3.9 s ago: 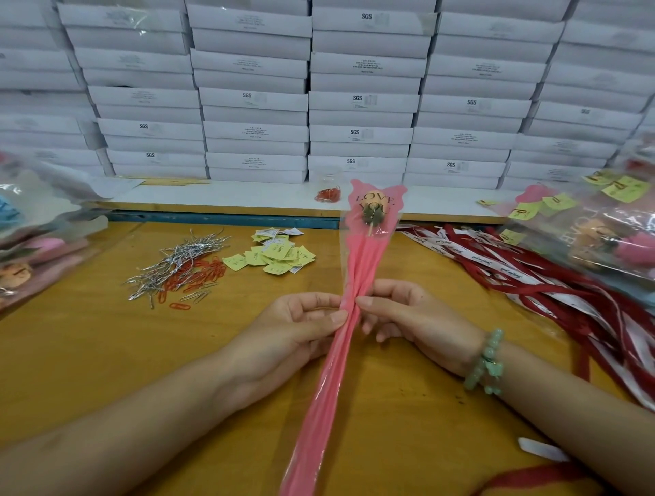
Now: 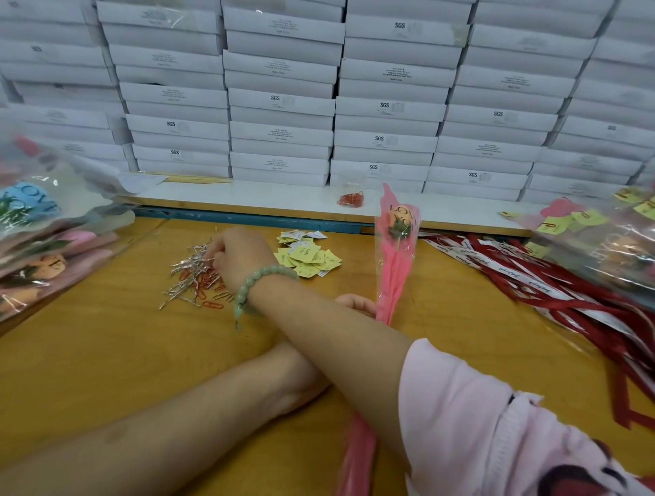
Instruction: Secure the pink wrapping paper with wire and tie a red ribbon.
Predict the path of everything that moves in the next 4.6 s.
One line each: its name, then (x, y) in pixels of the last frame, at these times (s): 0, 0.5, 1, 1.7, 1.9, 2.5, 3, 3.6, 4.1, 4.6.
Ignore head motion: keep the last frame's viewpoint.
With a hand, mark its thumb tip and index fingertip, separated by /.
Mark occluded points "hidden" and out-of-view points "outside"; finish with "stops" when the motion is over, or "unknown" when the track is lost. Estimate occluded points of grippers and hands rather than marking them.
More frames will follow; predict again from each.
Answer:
rose in pink wrapping: hidden hidden (377, 329) (373, 322) (380, 326) (391, 332) (397, 333) (396, 335) (387, 338) (389, 337)
silver wire twist tie: hidden (179, 255) (231, 226) (377, 308) (377, 310) (388, 314) (398, 326) (396, 331) (397, 323) (399, 328)
right hand: (224, 264)/(205, 262) (202, 258)/(199, 257) (268, 234)/(252, 228) (393, 322)/(383, 317) (392, 325)/(388, 325) (403, 337)/(377, 311) (398, 340)/(395, 314) (388, 347)/(380, 325) (395, 342)/(389, 337) (398, 341)/(394, 338)

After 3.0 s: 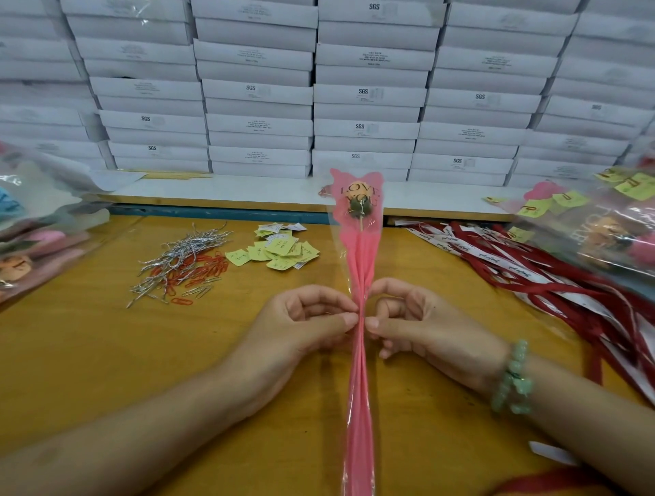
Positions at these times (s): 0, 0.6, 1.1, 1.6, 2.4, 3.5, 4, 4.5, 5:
rose in pink wrapping: (360, 322) (364, 325) (353, 328) (355, 327) (367, 321) (360, 317) (353, 315) (352, 312) (349, 311)
left hand: (360, 324)/(362, 309) (360, 333)/(353, 328) (350, 330)/(342, 324) (366, 336)/(357, 327) (356, 334)/(360, 338) (353, 327)/(361, 326) (355, 322)/(361, 324) (350, 319)/(358, 321) (344, 319)/(357, 321)
right hand: (362, 330)/(357, 303) (356, 337)/(348, 316) (359, 332)/(355, 326) (362, 331)/(360, 328) (351, 323)/(366, 364) (359, 329)/(351, 325) (357, 320)/(351, 337) (363, 310)/(369, 337) (363, 328)/(352, 322)

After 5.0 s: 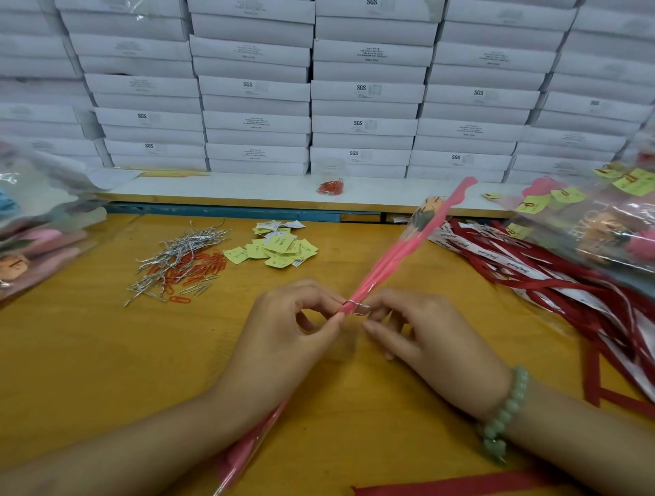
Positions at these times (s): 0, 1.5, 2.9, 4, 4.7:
rose in pink wrapping: (348, 308) (352, 321) (352, 307) (358, 311) (366, 331)
silver wire twist tie: (356, 306) (354, 319) (358, 307) (361, 317) (365, 336)
left hand: (343, 316)/(356, 318) (352, 325)/(364, 328) (349, 316)/(360, 317) (357, 323)/(355, 327) (365, 328)/(358, 300)
right hand: (362, 325)/(351, 319) (379, 331)/(375, 326) (364, 309)/(364, 313) (366, 293)/(359, 303) (358, 318)/(344, 303)

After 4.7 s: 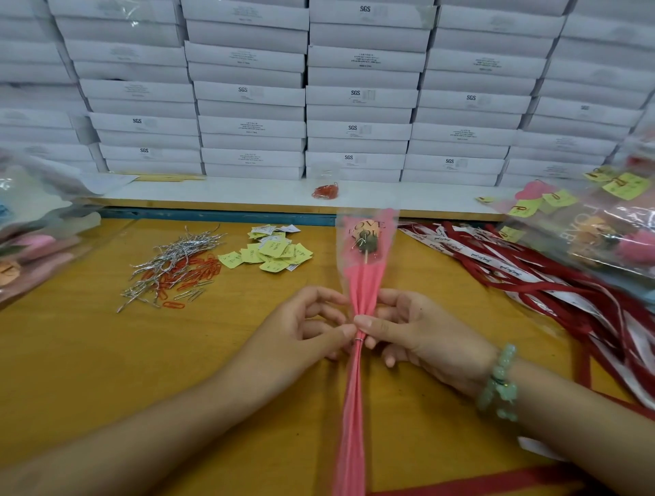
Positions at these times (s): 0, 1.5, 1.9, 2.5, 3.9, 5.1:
rose in pink wrapping: (359, 335) hidden hidden (330, 333) (324, 342) (335, 350)
silver wire twist tie: (358, 341) hidden hidden hidden (325, 342) (337, 354)
red ribbon: hidden hidden hidden (521, 357) (334, 352) (378, 290)

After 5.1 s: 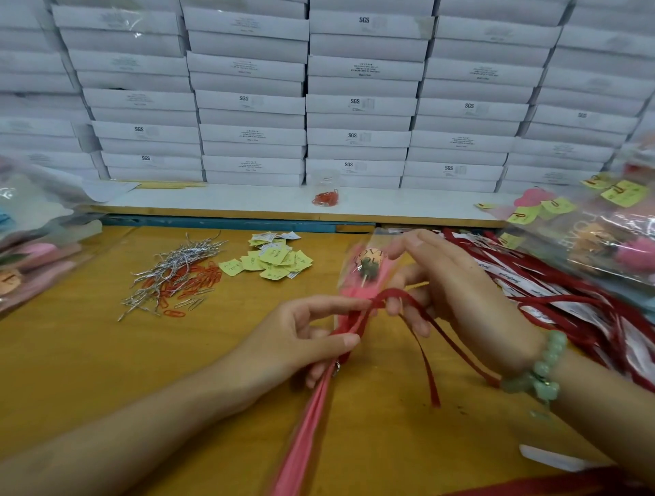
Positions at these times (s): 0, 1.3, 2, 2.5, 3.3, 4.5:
rose in pink wrapping: (336, 360) (361, 367) stops
silver wire twist tie: (338, 365) (365, 383) stops
red ribbon: (379, 300) (348, 327) (348, 326) (349, 333) (357, 361) (364, 355)
left hand: (361, 343)/(374, 304) (347, 330)/(349, 316) (349, 337)/(355, 323) (329, 326)/(331, 325) (317, 316)/(303, 341) (344, 345)/(309, 371)
right hand: (396, 232)/(384, 257) (338, 349)/(349, 319) (369, 323)/(351, 300) (370, 313)/(390, 328) (394, 339)/(425, 348) (392, 358)/(401, 358)

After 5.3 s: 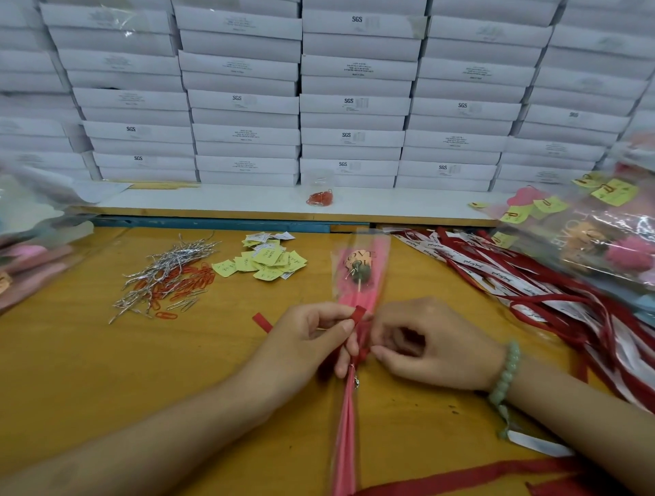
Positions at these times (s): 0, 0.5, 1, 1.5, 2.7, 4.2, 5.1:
red ribbon: (359, 343) (363, 344) (362, 344) (357, 327) (357, 347) (351, 332) (351, 336)
left hand: (352, 323)/(367, 326) (355, 329)/(374, 352) (359, 330)/(367, 353) (358, 319)/(377, 343) (365, 330)/(356, 364) (357, 322)/(350, 317) (352, 331)/(355, 322)
right hand: (371, 349)/(381, 353) (363, 326)/(361, 313) (358, 323)/(355, 308) (366, 307)/(354, 295) (356, 331)/(355, 324) (359, 316)/(362, 326) (356, 320)/(361, 324)

